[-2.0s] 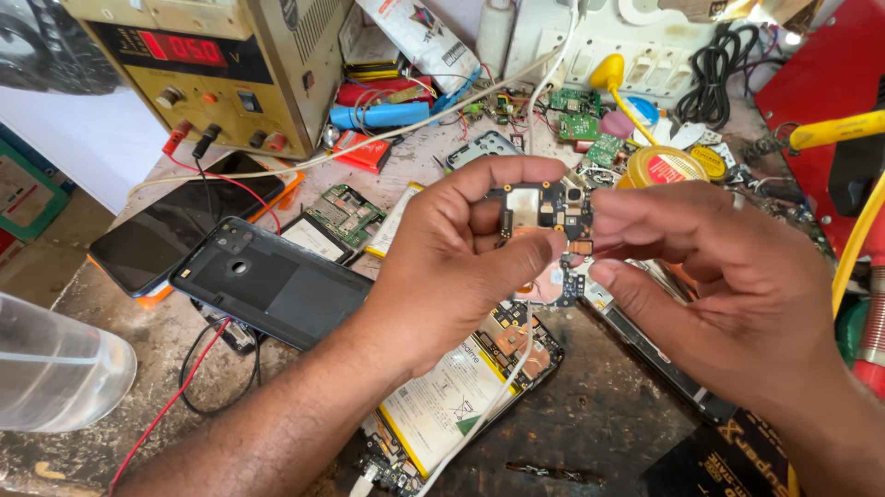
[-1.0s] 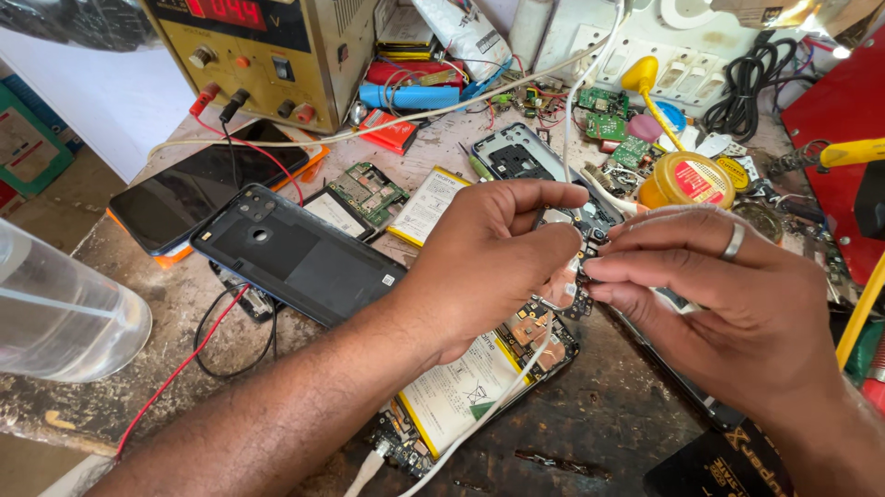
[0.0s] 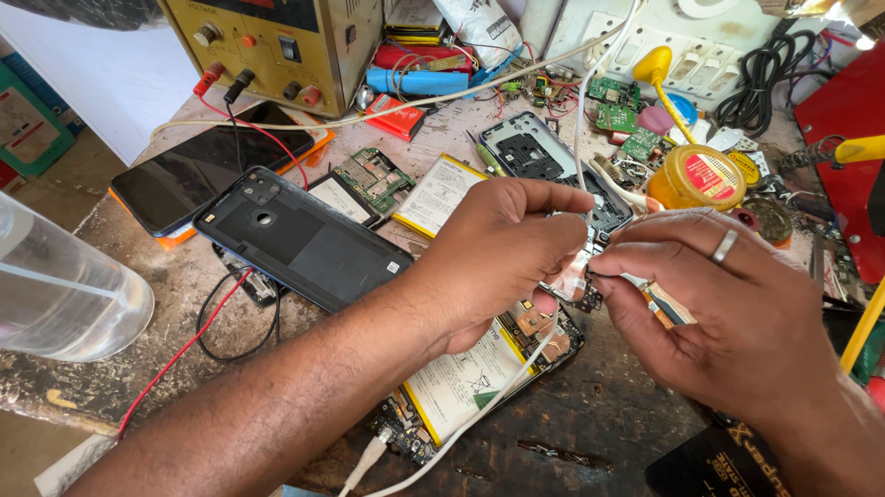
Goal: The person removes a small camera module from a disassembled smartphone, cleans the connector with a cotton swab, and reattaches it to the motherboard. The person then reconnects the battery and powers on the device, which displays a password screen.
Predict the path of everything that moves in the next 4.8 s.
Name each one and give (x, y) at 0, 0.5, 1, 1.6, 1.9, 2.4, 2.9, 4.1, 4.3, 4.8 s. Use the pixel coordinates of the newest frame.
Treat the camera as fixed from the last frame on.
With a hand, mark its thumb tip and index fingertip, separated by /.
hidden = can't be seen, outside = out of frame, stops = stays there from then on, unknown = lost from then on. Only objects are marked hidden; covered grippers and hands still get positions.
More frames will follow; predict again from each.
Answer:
phone motherboard with copper shielding: (571, 273) (581, 273) (577, 264) (615, 230) (613, 229) (613, 226) (611, 227) (666, 179) (632, 237) (611, 189)
small black camera module: hidden hidden hidden (643, 212) (634, 215) (635, 214) (650, 205) (669, 202) (662, 202) (693, 187)
left hand: (583, 233)/(595, 215) (587, 234)/(605, 218) (591, 226)/(617, 211) (608, 248)/(628, 219) (610, 245)/(627, 215) (614, 237)/(632, 209) (632, 251)/(634, 201) (617, 247)/(664, 185) (623, 252)/(656, 189) (594, 191)/(604, 160)
right hand: (608, 281)/(606, 253) (611, 277)/(617, 250) (621, 274)/(619, 238) (651, 245)/(648, 209) (638, 244)/(636, 208) (647, 230)/(656, 198) (656, 207)/(678, 182) (670, 222)/(695, 184) (669, 216)/(685, 181) (702, 203)/(701, 167)

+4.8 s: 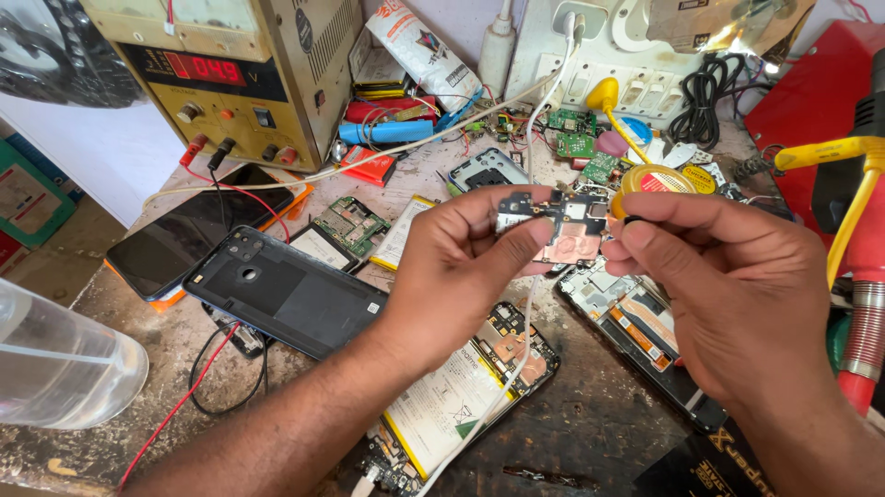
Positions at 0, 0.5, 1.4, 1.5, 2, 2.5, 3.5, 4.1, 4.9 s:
phone motherboard with copper shielding: (560, 228) (475, 213) (448, 273) (447, 273) (438, 249) stops
left hand: (543, 232)/(551, 202) (475, 200)/(468, 155) (456, 263)/(457, 229) (456, 263)/(457, 227) (523, 333)/(514, 313) (495, 317)/(508, 311) (493, 355)/(490, 321) (493, 356)/(492, 320) (491, 355)/(485, 323)
right hand: (642, 236)/(637, 203) (588, 270)/(580, 262) (555, 340)/(552, 325) (557, 333)/(552, 316) (551, 396)/(545, 336) (548, 341)/(535, 315) (527, 329)/(535, 321) (528, 346)/(527, 323) (551, 333)/(564, 335)

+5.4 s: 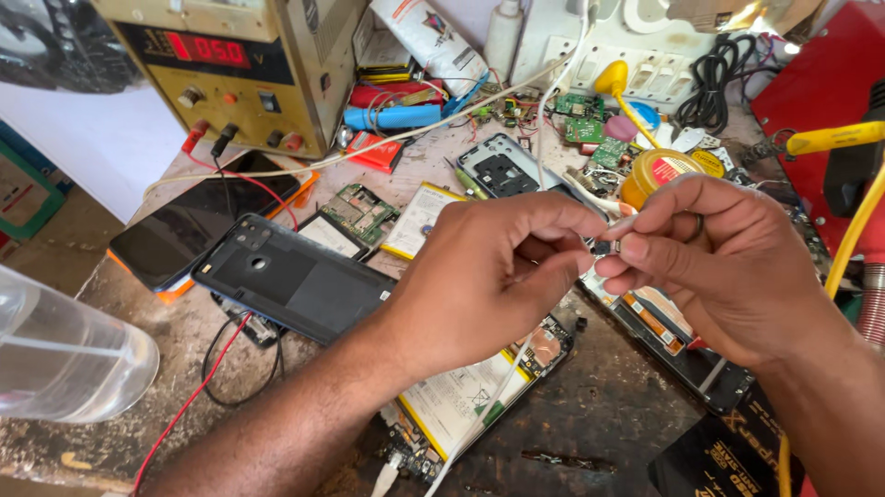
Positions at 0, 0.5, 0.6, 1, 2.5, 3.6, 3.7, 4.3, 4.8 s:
small black camera module: (581, 324) (581, 324) (581, 324) (581, 324) (581, 324) (581, 324) (581, 324) (581, 324) (614, 289)
small camera module with flex connector: (606, 246) (612, 248) (612, 248) (609, 249) (580, 262) (590, 241) (590, 241) (599, 246) (609, 269)
left hand: (580, 259)/(597, 231) (607, 266)/(619, 230) (607, 266)/(621, 227) (603, 264)/(616, 228) (576, 246)/(563, 257) (572, 252)/(582, 248) (571, 250)/(580, 248) (588, 258)/(599, 234) (585, 276)/(609, 251)
right hand: (647, 242)/(643, 228) (647, 245)/(636, 226) (650, 243)/(638, 222) (643, 247)/(639, 225) (595, 273)/(607, 241) (603, 259)/(614, 230) (600, 262)/(607, 235) (634, 256)/(626, 240) (586, 325)/(579, 316)

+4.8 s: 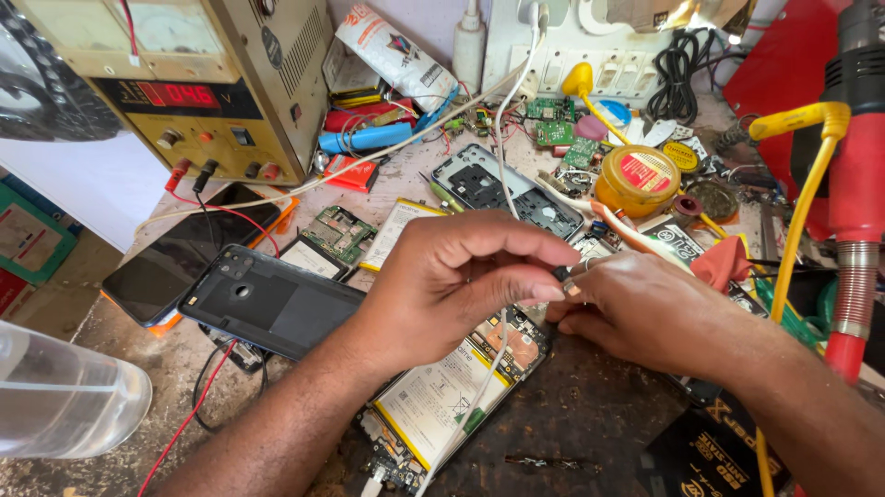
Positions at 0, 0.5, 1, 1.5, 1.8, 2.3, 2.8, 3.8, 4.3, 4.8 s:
small black camera module: (582, 290) (612, 243) (598, 243) (593, 240) (591, 239) (583, 252) (573, 253) hidden hidden hidden
small camera module with flex connector: (563, 275) (556, 262) (554, 249) (554, 247) (557, 247) (558, 257) (556, 256) (550, 249) (562, 252) (560, 264)
left hand: (540, 284)/(562, 257) (545, 279)/(570, 241) (533, 256)/(562, 221) (535, 260)/(561, 228) (535, 257)/(562, 227) (539, 267)/(565, 233) (535, 266)/(561, 232) (526, 254)/(550, 231) (541, 280)/(558, 226) (549, 280)/(557, 250)
right hand: (567, 329)/(561, 321) (639, 252)/(616, 220) (615, 259)/(599, 227) (602, 264)/(597, 224) (603, 262)/(603, 229) (601, 273)/(605, 234) (593, 274)/(597, 244) (556, 310)/(550, 287) (596, 261)/(598, 250) (583, 275)/(588, 257)

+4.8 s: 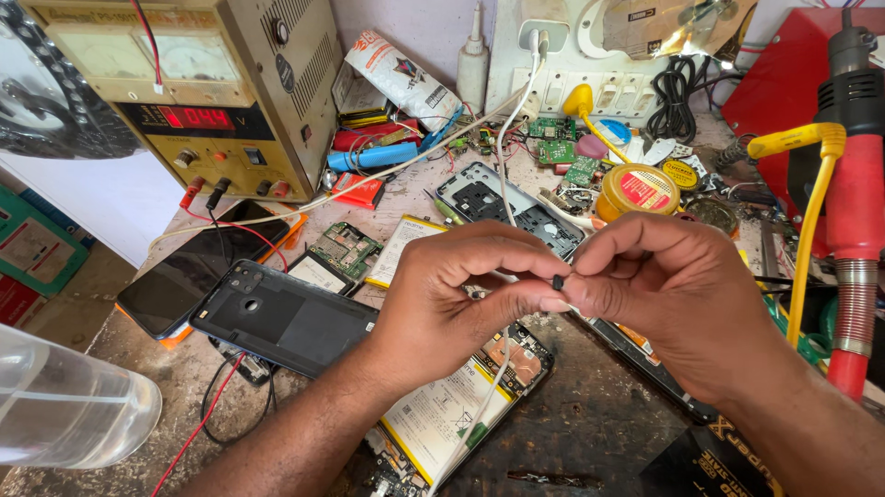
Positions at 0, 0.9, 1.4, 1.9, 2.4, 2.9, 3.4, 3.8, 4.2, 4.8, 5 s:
small camera module with flex connector: (557, 282) (546, 300) (534, 291) (523, 346) (522, 337) (522, 343) (525, 345) (527, 347) hidden hidden hidden
left hand: (546, 298)/(553, 269) (535, 315)/(530, 235) (522, 299)/(527, 236) (469, 346)/(470, 336) (479, 363)/(509, 350) (482, 364)/(511, 355) (482, 362)/(508, 364) (486, 360)/(518, 367) (497, 364)/(512, 368) (493, 368)/(485, 354) (497, 377)/(483, 363)
right hand: (580, 293)/(585, 275) (580, 309)/(541, 285) (561, 306)/(545, 285) (541, 352)/(521, 334) (538, 343)/(512, 320) (538, 350)/(516, 328) (541, 353)/(515, 330) (542, 353)/(518, 332) (542, 353)/(524, 333) (540, 354)/(527, 335) (539, 358)/(521, 349)

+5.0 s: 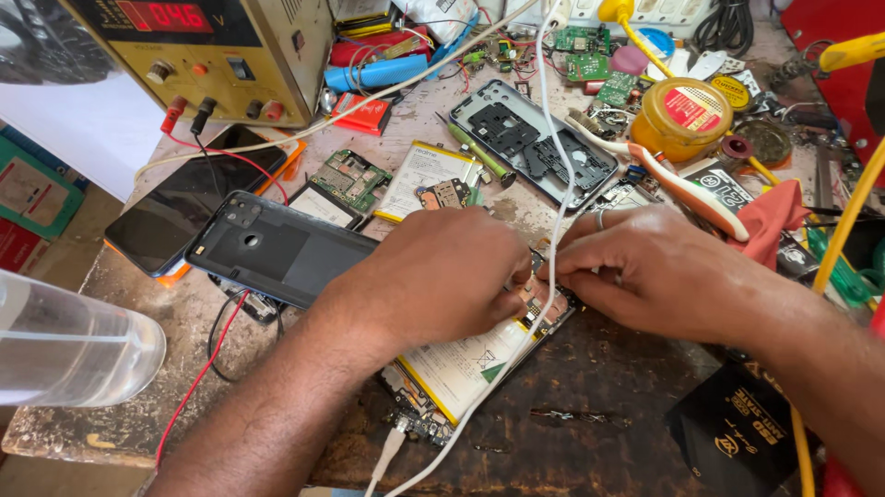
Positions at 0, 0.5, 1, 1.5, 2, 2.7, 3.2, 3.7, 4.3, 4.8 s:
small black camera module: hidden hidden hidden (579, 208) (578, 205) (577, 210) (572, 215) (578, 209) (608, 172) (578, 201)
left hand: (523, 305)/(507, 292) (508, 296)/(542, 293) (513, 294)/(528, 292) (440, 158)/(432, 152) (497, 233)/(500, 227) (486, 240)/(495, 191) (473, 200)/(490, 186) (483, 215)/(485, 200) (516, 166)/(507, 165) (563, 205)/(575, 190)
right hand: (568, 287)/(548, 278) (593, 249)/(566, 242) (573, 253)/(571, 238) (592, 219)/(583, 204) (595, 219)/(581, 195) (588, 222)/(579, 205) (587, 227)/(576, 212) (592, 219)/(580, 199) (624, 180)/(618, 159) (597, 220)/(589, 191)

